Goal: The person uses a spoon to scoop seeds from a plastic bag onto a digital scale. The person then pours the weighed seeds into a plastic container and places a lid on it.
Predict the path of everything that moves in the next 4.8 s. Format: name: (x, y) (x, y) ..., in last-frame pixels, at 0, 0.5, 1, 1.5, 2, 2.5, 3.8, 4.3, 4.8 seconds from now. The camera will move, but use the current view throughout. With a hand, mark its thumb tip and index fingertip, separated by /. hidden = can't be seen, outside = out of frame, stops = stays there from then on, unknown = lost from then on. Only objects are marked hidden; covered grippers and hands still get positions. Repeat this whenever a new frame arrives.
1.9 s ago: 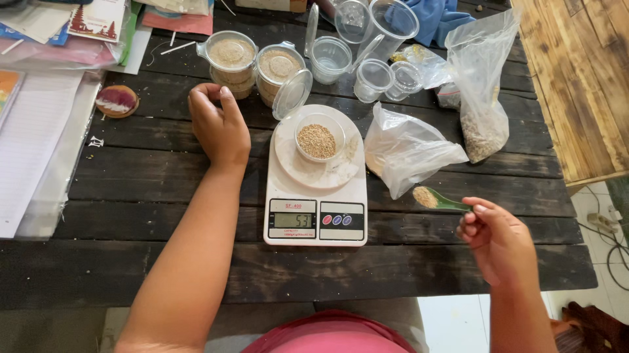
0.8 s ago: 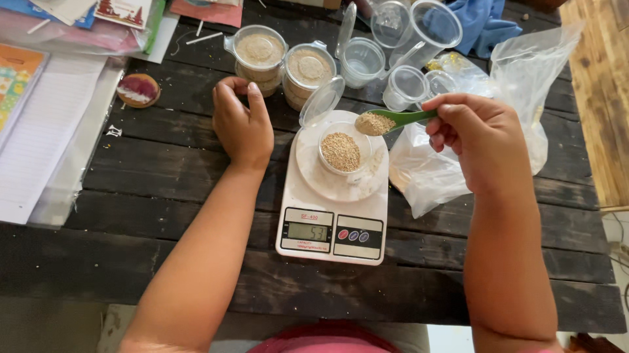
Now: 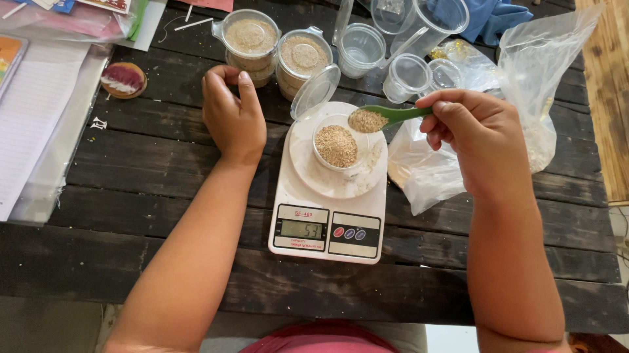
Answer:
green plastic spoon: (391, 116) (391, 116) (390, 118) (390, 118) (388, 120) (389, 121) (379, 123) (360, 134) (404, 107)
right hand: (441, 105)/(418, 107) (441, 107)/(419, 108) (438, 107)/(415, 110) (439, 108)/(415, 110) (438, 110)/(414, 114) (439, 110)/(415, 114) (418, 120)/(398, 120) (401, 136)/(380, 139) (454, 128)/(432, 114)

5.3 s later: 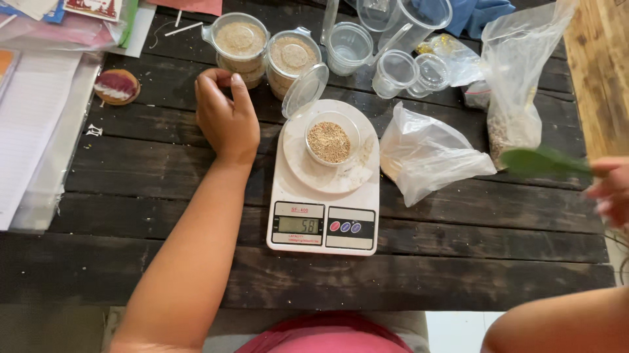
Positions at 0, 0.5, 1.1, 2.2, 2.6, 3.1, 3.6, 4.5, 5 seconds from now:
green plastic spoon: (557, 165) (446, 174) (429, 193) (444, 193) (447, 204) (448, 196) (385, 128) (375, 130) (368, 134)
right hand: (601, 183)/(587, 163) (460, 171)/(453, 174) (445, 191)/(435, 196) (470, 202)/(459, 192) (481, 214)/(468, 204) (495, 199)/(478, 192) (430, 124)/(413, 122) (417, 130)/(401, 124) (409, 133)/(394, 130)

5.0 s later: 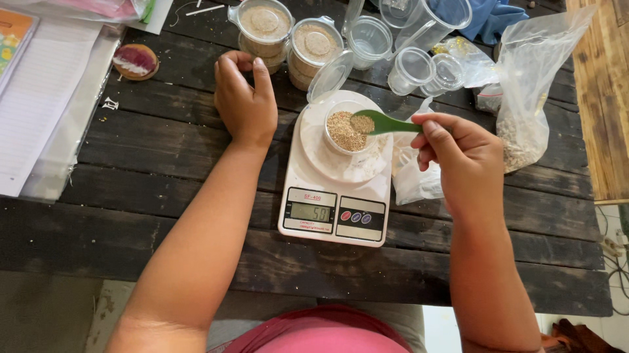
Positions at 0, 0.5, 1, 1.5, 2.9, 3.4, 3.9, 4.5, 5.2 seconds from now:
green plastic spoon: (388, 124) (400, 118) (398, 121) (377, 132) (451, 179) (491, 187) (511, 217) (460, 202) (453, 200)
nearly empty clear plastic seed bag: (415, 169) (415, 169) (415, 169) (415, 169) (415, 169) (464, 167) (464, 196) (454, 186) (446, 173)
left hand: (256, 62)/(248, 62) (256, 62)/(248, 63) (255, 61)/(247, 62) (255, 62)/(247, 63) (336, 141)/(357, 122) (446, 207)/(450, 184) (425, 221)/(451, 197) (442, 222)/(460, 198) (458, 209)/(471, 172)
right hand: (430, 124)/(415, 120) (442, 124)/(426, 119) (434, 127)/(420, 121) (415, 142)/(404, 141) (469, 183)/(461, 180) (519, 197)/(510, 189) (540, 234)/(546, 223) (471, 214)/(470, 206) (462, 211)/(455, 204)

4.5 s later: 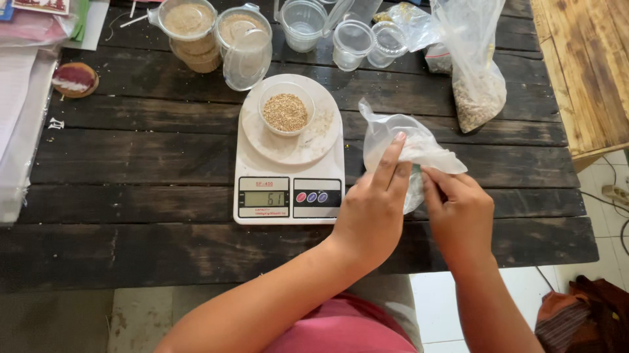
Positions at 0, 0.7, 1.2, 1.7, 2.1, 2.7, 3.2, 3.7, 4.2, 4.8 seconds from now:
green plastic spoon: (415, 167) (415, 167) (429, 164) (442, 184) (459, 199) (397, 93) (334, 88) (329, 90) stops
nearly empty clear plastic seed bag: (407, 152) (402, 141) (401, 148) (385, 162) stops
left hand: (394, 189)/(405, 162) (412, 174)/(415, 134) (397, 172)/(405, 140) (182, 44)/(183, 39) (131, 67)/(132, 66) (135, 63)/(135, 61) (147, 63)/(143, 61) stops
right hand: (427, 177)/(425, 169) (424, 176)/(418, 171) (455, 171)/(447, 167) (472, 187)/(462, 185) (493, 204)/(482, 201) (432, 91)/(423, 91) (365, 83)/(356, 85) (358, 87)/(350, 89) stops

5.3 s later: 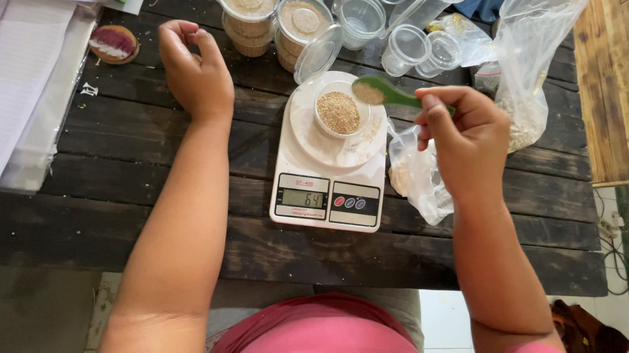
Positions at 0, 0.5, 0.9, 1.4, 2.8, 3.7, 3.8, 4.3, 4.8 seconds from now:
green plastic spoon: (396, 95) (383, 102) (387, 94) (495, 136) (473, 197) (472, 212) (469, 206) (474, 206) (454, 177)
nearly empty clear plastic seed bag: (420, 176) (420, 176) (420, 176) (420, 176) (449, 179) (464, 172) (474, 157) (499, 166) (504, 151)
left hand: (198, 37)/(194, 33) (198, 37)/(193, 33) (198, 38)/(193, 33) (197, 36)/(192, 33) (423, 207)/(428, 188) (440, 222)/(462, 208) (459, 202)/(485, 190) (467, 206)/(506, 185) (443, 205)/(440, 163)
right hand: (429, 99)/(418, 98) (417, 104)/(407, 104) (420, 103)/(413, 97) (527, 154)/(529, 150) (484, 206)/(492, 204) (470, 204)/(468, 219) (467, 207)/(471, 198) (484, 223)/(492, 213) (477, 196)/(476, 187)

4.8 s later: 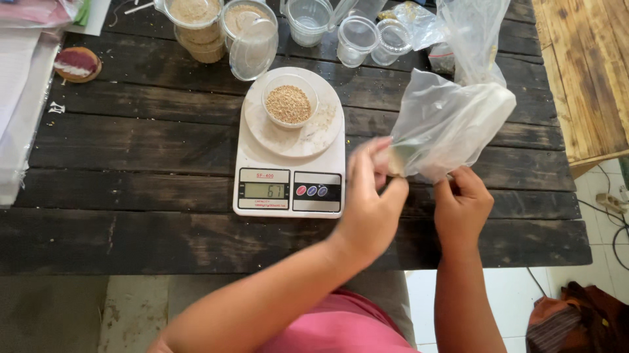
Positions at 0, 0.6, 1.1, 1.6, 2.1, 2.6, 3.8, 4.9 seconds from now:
green plastic spoon: (421, 160) (414, 165) (421, 169) (443, 174) (445, 165) (401, 163) (341, 92) (334, 92)
nearly empty clear plastic seed bag: (450, 126) (445, 145) (440, 139) (435, 134) (440, 125) (361, 148) (132, 113) (169, 109)
left hand: (396, 184)/(391, 144) (395, 198)/(385, 160) (447, 228)/(447, 197) (438, 177)/(432, 153) (402, 158)/(431, 130) (330, 192)/(366, 134) (148, 175)/(146, 118) (188, 158)/(173, 120)
right hand: (444, 176)/(443, 167) (431, 190)/(430, 186) (445, 175)/(448, 187) (452, 176)/(448, 175) (479, 173)/(474, 170) (441, 157)/(435, 158) (375, 85)/(367, 86) (364, 90)/(356, 86)

